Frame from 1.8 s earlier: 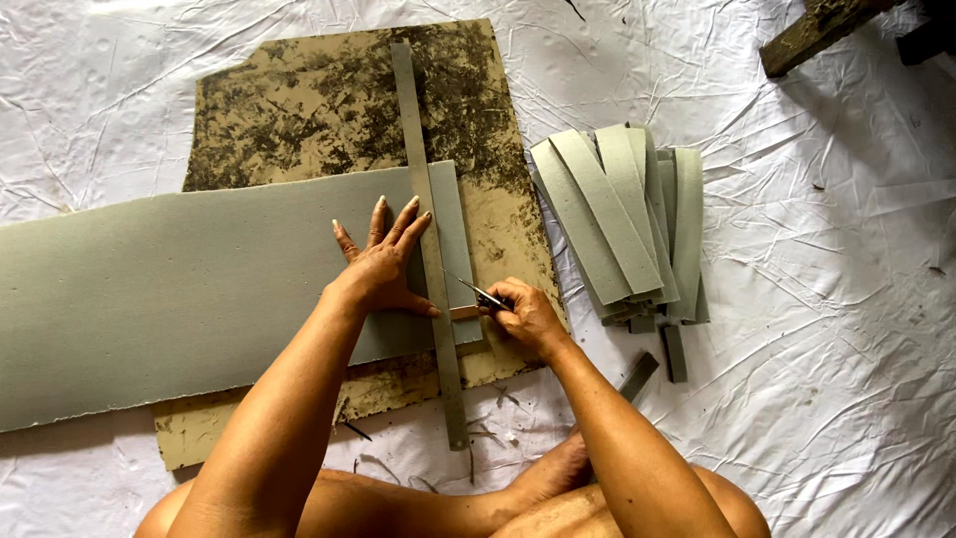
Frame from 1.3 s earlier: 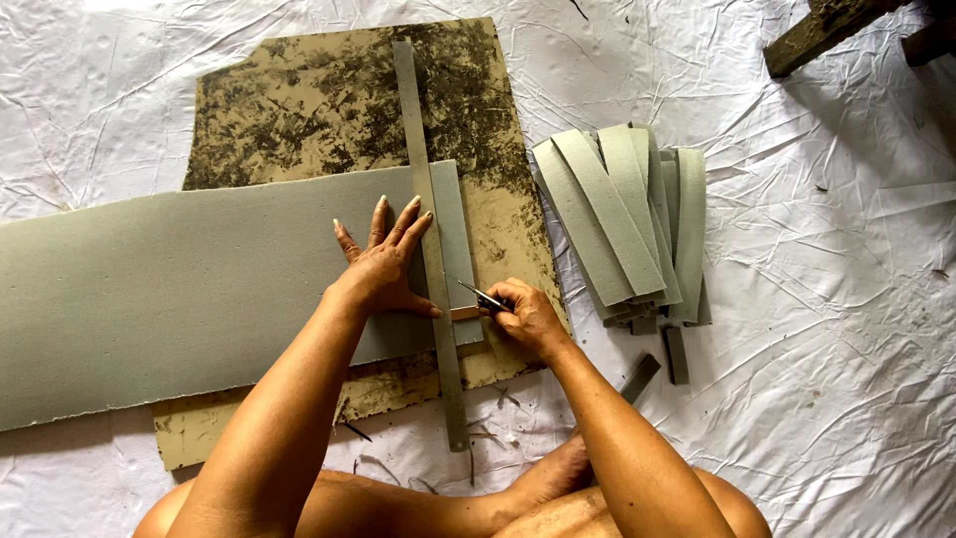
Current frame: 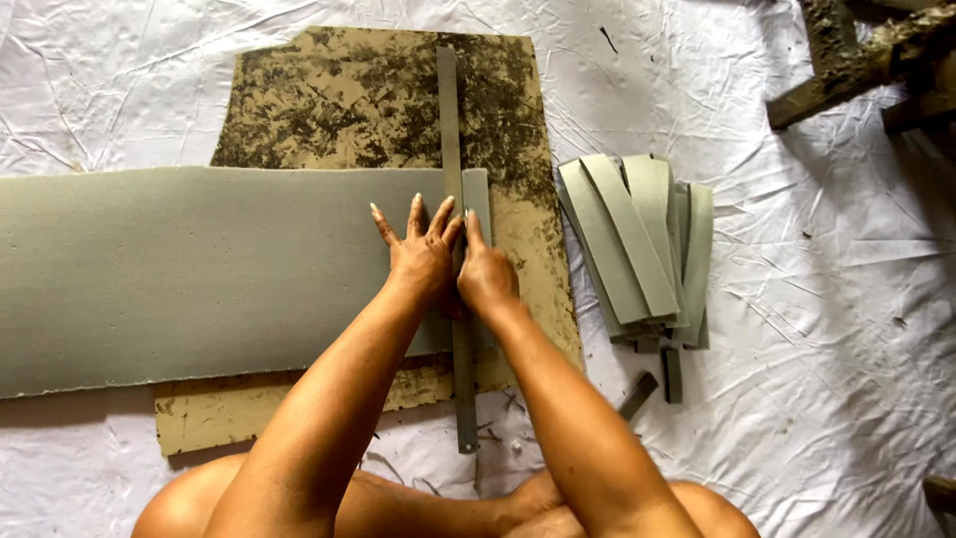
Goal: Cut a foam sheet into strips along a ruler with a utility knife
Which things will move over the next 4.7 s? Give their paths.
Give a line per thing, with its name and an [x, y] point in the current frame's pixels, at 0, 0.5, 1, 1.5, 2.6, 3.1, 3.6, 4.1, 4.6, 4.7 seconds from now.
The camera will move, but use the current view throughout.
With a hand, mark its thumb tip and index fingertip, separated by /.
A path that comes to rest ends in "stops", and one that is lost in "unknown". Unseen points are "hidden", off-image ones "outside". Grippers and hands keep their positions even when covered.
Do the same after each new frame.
large grey foam sheet: [242, 273] [242, 273] [242, 273] [242, 273] [207, 278] [213, 282] [226, 274] stops
long metal ruler: [457, 250] [455, 249] [455, 251] [458, 254] [463, 261] [414, 253] [415, 249] [425, 245] stops
black-handled utility knife: [466, 235] [482, 402] [515, 331] [669, 334] [529, 307] [504, 301] [480, 294] [477, 298] [499, 224] [497, 203]
small tan spacer piece: [503, 310] [503, 310] [503, 310] [503, 310] [499, 321] [479, 317] [455, 319] [455, 319] [472, 249] [467, 218]
grey foam strip: hidden [489, 289] [489, 289] [685, 241] [704, 240] stops
left hand: [451, 303]/[465, 222] [462, 327]/[459, 213] [459, 326]/[456, 220] [462, 320]/[472, 259] [466, 326]/[456, 296] [432, 341]/[427, 262] [424, 350]/[416, 255] [438, 346]/[427, 252] stops
right hand: [468, 255]/[466, 216] [486, 430]/[488, 374] [513, 363]/[517, 353] [625, 335]/[640, 330] [527, 326]/[525, 304] [495, 321]/[499, 315] [478, 317]/[481, 314] [477, 320]/[477, 313] [494, 254]/[492, 250] [487, 220]/[489, 213]

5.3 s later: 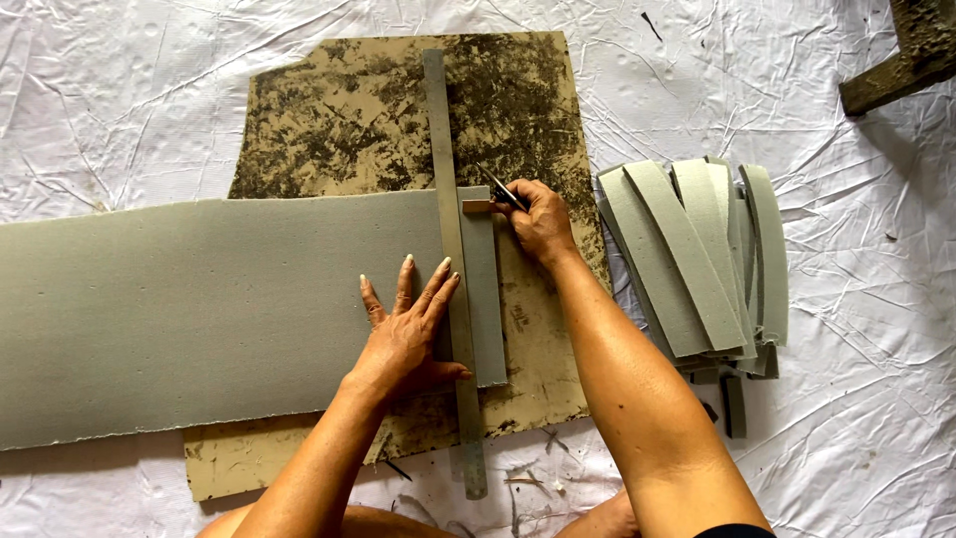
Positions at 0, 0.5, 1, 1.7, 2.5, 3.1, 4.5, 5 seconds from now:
long metal ruler: [454, 273] [457, 273] [456, 271] [457, 273] [458, 276] [454, 275] [452, 275] [441, 289]
black-handled utility knife: [503, 190] [502, 193] [523, 312] [509, 334] [515, 204] [503, 198] [464, 217] [465, 208]
small tan spacer piece: [480, 206] [480, 207] [496, 328] [491, 345] [489, 216] [478, 209] [509, 197] [509, 197]
left hand: [468, 382]/[456, 275] [467, 383]/[458, 276] [457, 332]/[444, 227] [457, 354]/[456, 234] [457, 354]/[452, 232] [457, 356]/[454, 233] [449, 320]/[456, 240] [419, 295]/[453, 246]
right hand: [495, 204]/[499, 198] [498, 202]/[498, 196] [530, 334]/[520, 323] [517, 348]/[510, 336] [504, 220]/[506, 217] [500, 206]/[495, 200] [466, 241]/[467, 200] [468, 243]/[473, 201]

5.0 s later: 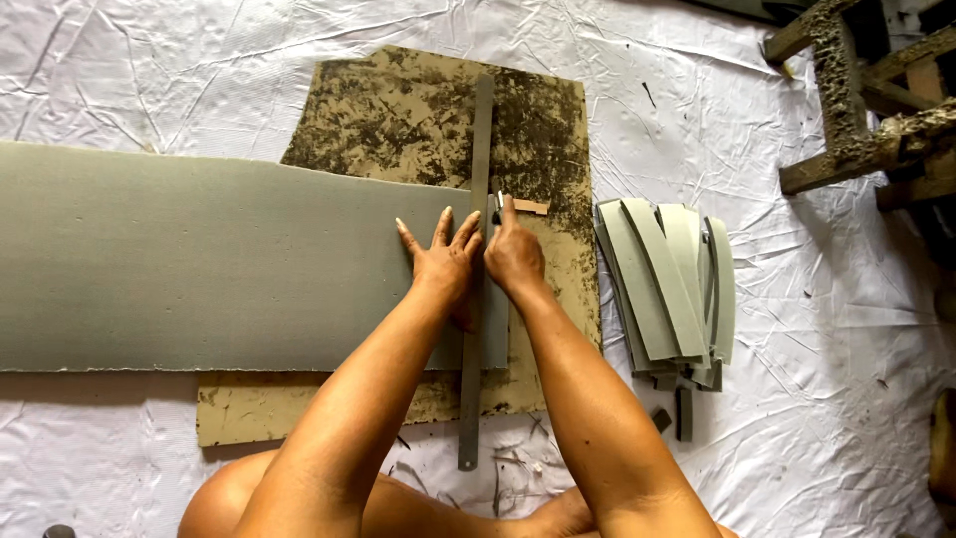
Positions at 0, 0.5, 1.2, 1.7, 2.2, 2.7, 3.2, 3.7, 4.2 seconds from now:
black-handled utility knife: [497, 209] [488, 237] [485, 369] [495, 419] [494, 210] [488, 268] [509, 407] [556, 335] [789, 329]
grey foam strip: hidden hidden hidden hidden hidden [498, 279] [498, 279] [546, 287] [767, 283]
left hand: [457, 273]/[488, 238] [459, 272]/[490, 239] [471, 339]/[484, 236] [473, 338]/[495, 233] [462, 332]/[480, 230] [461, 322]/[480, 230] [475, 341]/[483, 226] [468, 337]/[475, 234] [461, 370]/[448, 292]
right hand: [497, 239]/[504, 205] [487, 265]/[490, 229] [487, 397]/[498, 353] [499, 453]/[509, 406] [493, 238]/[500, 203] [489, 302]/[489, 257] [509, 445]/[519, 408] [531, 341]/[542, 343] [755, 343]/[758, 350]

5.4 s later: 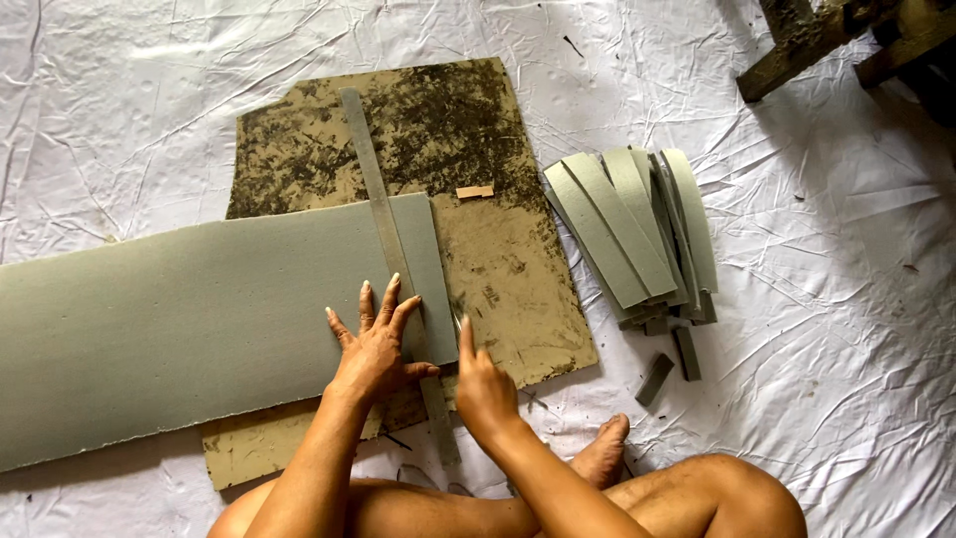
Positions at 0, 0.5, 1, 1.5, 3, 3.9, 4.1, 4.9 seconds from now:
black-handled utility knife: [459, 329] [490, 230] [529, 313] [509, 234] [443, 195] [457, 244] [466, 305] [461, 320]
small tan spacer piece: [475, 191] [475, 191] [475, 191] [475, 191] [421, 207] [436, 261] [445, 320] [444, 331]
left hand: [437, 374]/[418, 299] [428, 350]/[402, 279] [413, 362]/[401, 274] [425, 361]/[408, 273] [420, 380]/[406, 274] [414, 379]/[402, 276] [418, 376]/[403, 274] [424, 371]/[407, 278]
right hand: [475, 371]/[468, 318] [483, 253]/[472, 250] [529, 337]/[510, 341] [505, 268]/[514, 254] [436, 206]/[434, 198] [458, 262]/[453, 257] [473, 322]/[462, 314] [470, 333]/[462, 322]

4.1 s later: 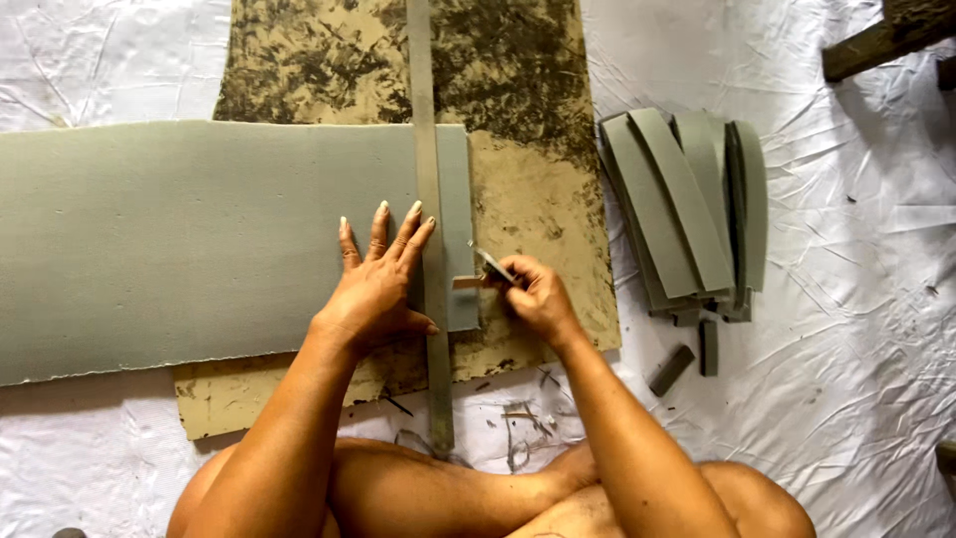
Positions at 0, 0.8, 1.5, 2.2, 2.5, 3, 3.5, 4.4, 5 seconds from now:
black-handled utility knife: [496, 267] [485, 282] [506, 177] [479, 141] [479, 143] [549, 153] [453, 152] [437, 177] [456, 413]
small tan spacer piece: [471, 281] [465, 292] [482, 198] [457, 157] [457, 157] [498, 148] stops
left hand: [432, 339]/[429, 222] [439, 334]/[433, 227] [439, 335]/[433, 223] [442, 334]/[434, 223] [440, 336]/[433, 225] [450, 306]/[433, 225] [434, 288]/[430, 198] [412, 231]/[439, 184] [438, 289]/[431, 170]
right hand: [501, 288]/[491, 277] [493, 298]/[486, 285] [503, 210]/[499, 204] [474, 159]/[473, 150] [479, 160]/[475, 151] [536, 174]/[536, 170] [458, 182]/[468, 136] [442, 213]/[439, 158] [461, 441]/[468, 379]

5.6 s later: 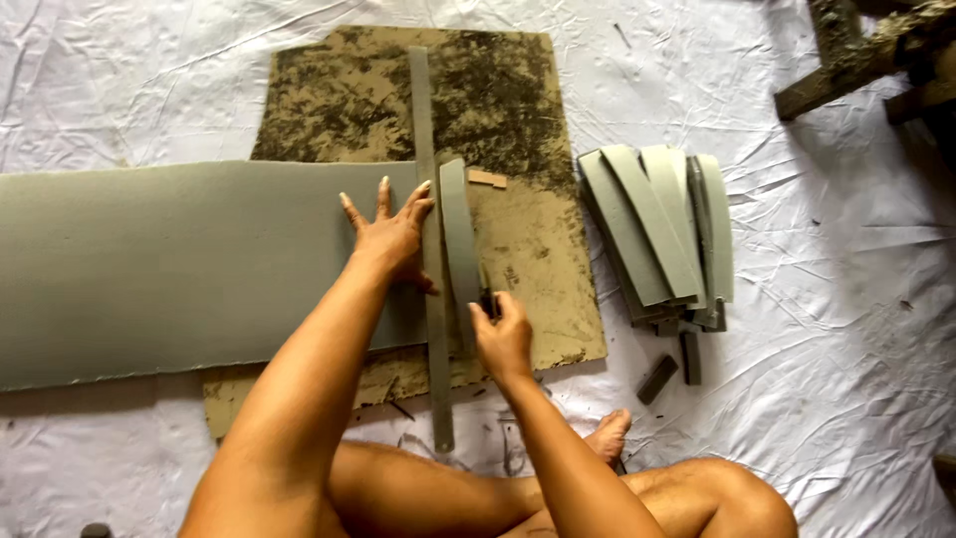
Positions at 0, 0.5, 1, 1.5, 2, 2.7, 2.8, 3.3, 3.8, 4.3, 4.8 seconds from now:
large grey foam sheet: [217, 266] [236, 267] [207, 267] stops
long metal ruler: [430, 250] [430, 248] [397, 243] stops
black-handled utility knife: [490, 294] [759, 233] [508, 163] [451, 157] [439, 161] [441, 168] [447, 174] [463, 303] [450, 302] [451, 304] [453, 182]
small tan spacer piece: [487, 178] [487, 178] [485, 176] [431, 177] [423, 176] [422, 176] [426, 182] [438, 309] [434, 312] [432, 313] [432, 192]
grey foam strip: [460, 254] [689, 216] stops
left hand: [432, 293]/[431, 207] [442, 334]/[437, 240] [414, 329]/[401, 234] [404, 345]/[400, 235] stops
right hand: [467, 309]/[480, 307] [713, 241]/[745, 246] [497, 188]/[507, 172] [448, 178]/[449, 174] [442, 175]/[440, 168] [443, 179]/[441, 172] [443, 187]/[442, 181] [468, 314]/[457, 304] [455, 313]/[454, 306] [459, 316]/[451, 306] [446, 198]/[446, 194]

